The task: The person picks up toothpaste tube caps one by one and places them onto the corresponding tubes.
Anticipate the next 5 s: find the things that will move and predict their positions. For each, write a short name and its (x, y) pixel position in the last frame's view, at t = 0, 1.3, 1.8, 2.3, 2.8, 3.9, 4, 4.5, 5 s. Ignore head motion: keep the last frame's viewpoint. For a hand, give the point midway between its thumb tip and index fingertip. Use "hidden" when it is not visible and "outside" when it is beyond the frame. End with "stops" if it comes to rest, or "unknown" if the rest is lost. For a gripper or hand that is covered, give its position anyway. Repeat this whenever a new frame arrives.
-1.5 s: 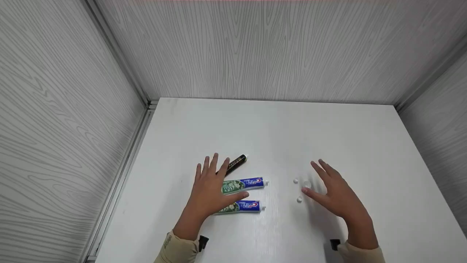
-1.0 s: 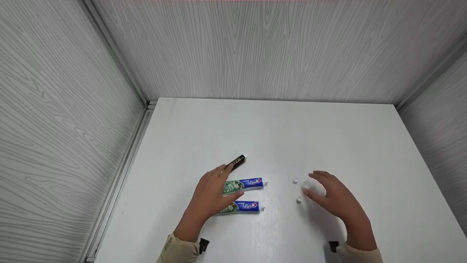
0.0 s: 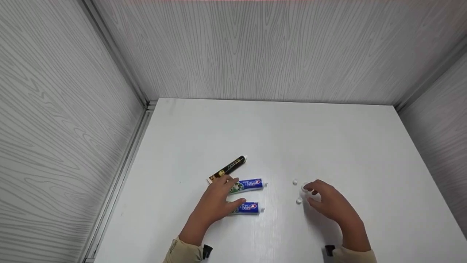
blue and green toothpaste tube: (242, 207) (242, 207) (241, 207) (242, 207) (246, 205) (252, 202) (253, 202) (256, 203) (257, 203)
small white toothpaste cap: (298, 201) (298, 201) (298, 201) (297, 199) (296, 197) (289, 204) (288, 204) stops
left hand: (239, 186) (242, 204) (241, 206) (243, 205) (246, 202) (254, 199) (254, 199) (257, 200) (258, 201)
right hand: (303, 191) (299, 199) (296, 200) (295, 198) (291, 197) (284, 202) stops

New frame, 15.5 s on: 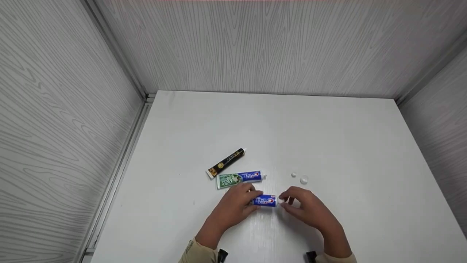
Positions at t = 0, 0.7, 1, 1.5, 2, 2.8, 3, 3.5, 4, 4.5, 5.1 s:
blue and green toothpaste tube: (258, 200) (260, 201) (259, 201) (254, 199) (250, 183) (251, 163) (248, 158) (249, 150) (252, 151) (254, 152) (261, 146)
small white toothpaste cap: (281, 201) (282, 202) (282, 201) (278, 200) (273, 188) (273, 169) (271, 163) (269, 153) (272, 154) (276, 155) (273, 147)
left hand: (258, 197) (259, 197) (259, 197) (255, 196) (255, 191) (254, 175) (253, 170) (250, 159) (252, 159) (255, 160) (253, 173)
right hand: (277, 199) (277, 200) (277, 199) (280, 197) (283, 190) (286, 172) (286, 171) (288, 171) (290, 170) (290, 167) (287, 164)

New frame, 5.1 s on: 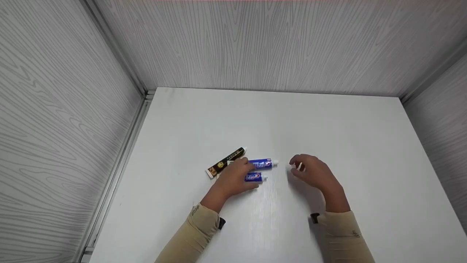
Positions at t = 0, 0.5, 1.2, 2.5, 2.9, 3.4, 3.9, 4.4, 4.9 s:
blue and green toothpaste tube: (247, 178) (250, 181) (258, 176) (261, 165) (262, 167) (263, 166) (262, 165) (262, 167) (261, 170)
small white toothpaste cap: (291, 167) (291, 168) (288, 168) (282, 165) (281, 165) stops
left hand: (254, 174) (250, 174) (258, 170) (263, 162) stops
right hand: (288, 164) (287, 166) (284, 166) (278, 163) stops

